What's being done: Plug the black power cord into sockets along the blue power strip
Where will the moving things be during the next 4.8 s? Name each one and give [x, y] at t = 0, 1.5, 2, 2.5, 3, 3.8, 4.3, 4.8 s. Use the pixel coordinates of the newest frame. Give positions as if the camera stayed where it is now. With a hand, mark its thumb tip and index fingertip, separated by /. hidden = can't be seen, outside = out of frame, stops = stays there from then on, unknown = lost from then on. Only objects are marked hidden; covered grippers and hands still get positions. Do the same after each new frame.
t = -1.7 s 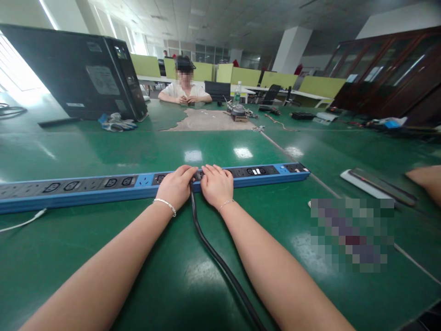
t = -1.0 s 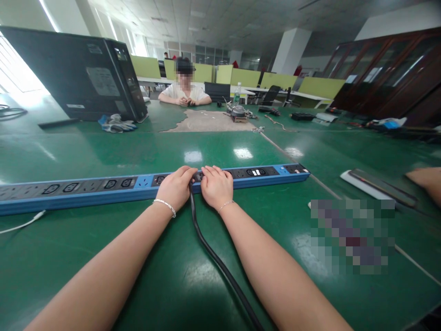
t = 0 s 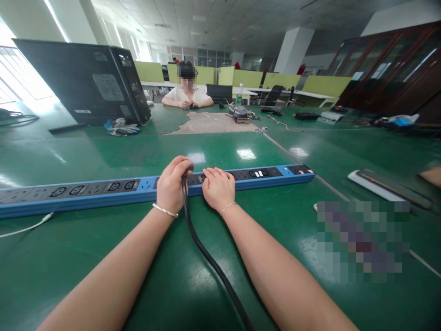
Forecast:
black power cord with plug: [195, 237] [132, 253] [134, 252] [134, 253] [135, 247] [134, 251] [136, 249] [134, 252]
left hand: [188, 173]/[194, 165] [144, 183]/[146, 174] [146, 186]/[147, 178] [147, 186]/[147, 178] [148, 190]/[149, 181] [149, 186]/[149, 179] stops

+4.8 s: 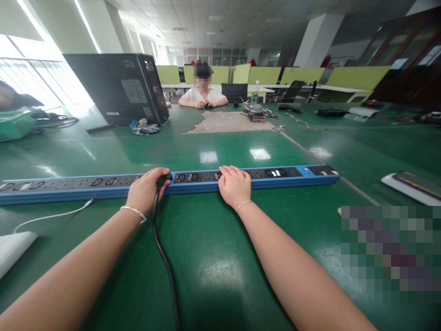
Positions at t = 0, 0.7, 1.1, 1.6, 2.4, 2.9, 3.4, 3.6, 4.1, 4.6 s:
black power cord with plug: [156, 239] [158, 238] [157, 235] [80, 241] [97, 244] [99, 244] [104, 247] [105, 248] [110, 251] [112, 251]
left hand: [169, 181]/[169, 173] [171, 182]/[170, 176] [164, 176]/[160, 167] [108, 175]/[102, 165] [121, 177]/[116, 167] [124, 180]/[120, 170] [105, 176]/[116, 175] [126, 174]/[121, 176] stops

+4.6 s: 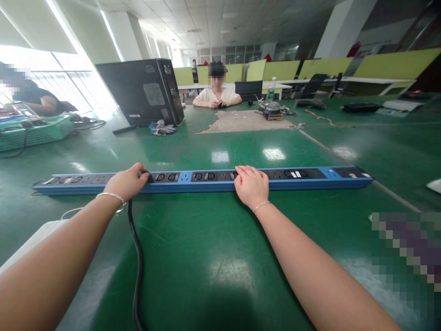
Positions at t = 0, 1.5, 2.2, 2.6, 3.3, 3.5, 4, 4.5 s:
black power cord with plug: [136, 241] [136, 240] [159, 239] [170, 237] [170, 238] [174, 238] stops
left hand: [149, 173]/[144, 174] [147, 173]/[143, 173] [175, 170]/[173, 172] [183, 170]/[181, 173] [187, 172]/[184, 173] stops

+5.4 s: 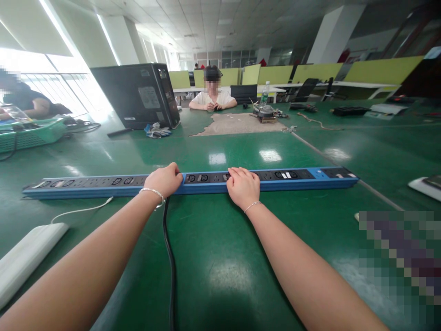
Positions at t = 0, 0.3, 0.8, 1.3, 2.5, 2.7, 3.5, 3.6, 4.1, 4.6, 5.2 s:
black power cord with plug: [167, 239] [165, 236] [168, 232] [173, 233] [174, 232] [174, 231] [174, 227] [174, 227] [175, 223] [175, 226] [196, 219]
left hand: [181, 174]/[177, 175] [173, 170]/[177, 174] [183, 186]/[176, 172] [170, 181]/[174, 176] [175, 182]/[176, 173] [174, 182]/[176, 173] [175, 183]/[175, 173] [175, 183]/[175, 173] [174, 181]/[174, 173] [174, 182]/[175, 173] [184, 186]/[176, 172]
right hand: [232, 177]/[228, 170] [232, 177]/[228, 170] [231, 178]/[228, 166] [168, 182]/[167, 174] [179, 179]/[174, 170] [178, 179]/[172, 171] [178, 178]/[173, 169] [178, 178]/[173, 169] [177, 177]/[173, 168] [176, 178]/[170, 168] [182, 168]/[181, 162]

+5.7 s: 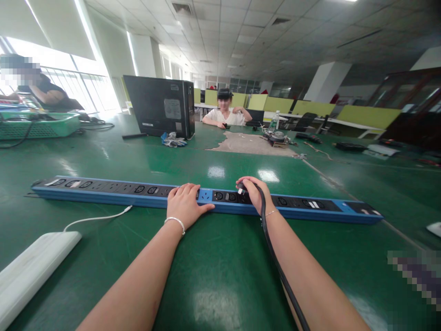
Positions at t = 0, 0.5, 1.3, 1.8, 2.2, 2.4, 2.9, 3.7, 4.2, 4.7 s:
black power cord with plug: [269, 244] [274, 247] [255, 251] [246, 250] [241, 253] [242, 260] [243, 262] [245, 263] [245, 260] [266, 255]
left hand: [212, 204]/[201, 187] [212, 204]/[200, 187] [212, 204]/[201, 187] [212, 204]/[200, 187] [212, 204]/[200, 187] [212, 203]/[200, 187] [212, 204]/[200, 187] [212, 203]/[200, 187] [212, 203]/[201, 186] [221, 203]/[217, 190]
right hand: [243, 180]/[237, 182] [248, 185]/[241, 188] [243, 190]/[237, 190] [242, 189]/[237, 186] [244, 192]/[238, 186] [243, 195]/[238, 188] [244, 197]/[239, 188] [244, 198]/[239, 188] [244, 197]/[240, 187] [262, 186]/[252, 184]

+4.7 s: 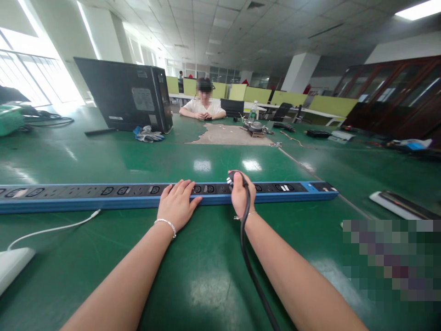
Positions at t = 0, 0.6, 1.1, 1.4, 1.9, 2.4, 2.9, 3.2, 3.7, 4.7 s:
black power cord with plug: [243, 239] [284, 240] [319, 249] [315, 253] [315, 253] [323, 259] [321, 267] [328, 269] [320, 263] [353, 268]
left hand: [200, 196]/[195, 183] [200, 196]/[195, 184] [200, 196]/[195, 184] [199, 196]/[194, 183] [200, 196]/[195, 183] [199, 196]/[194, 183] [199, 196]/[194, 184] [225, 196]/[215, 184] [234, 195]/[221, 182] [234, 195]/[221, 182]
right hand: [237, 175]/[229, 174] [268, 185]/[273, 176] [282, 177]/[287, 181] [276, 180]/[279, 187] [270, 179]/[276, 185] [269, 185]/[274, 189] [269, 183]/[275, 187] [269, 190]/[269, 192] [268, 184]/[273, 189] [299, 167]/[303, 177]

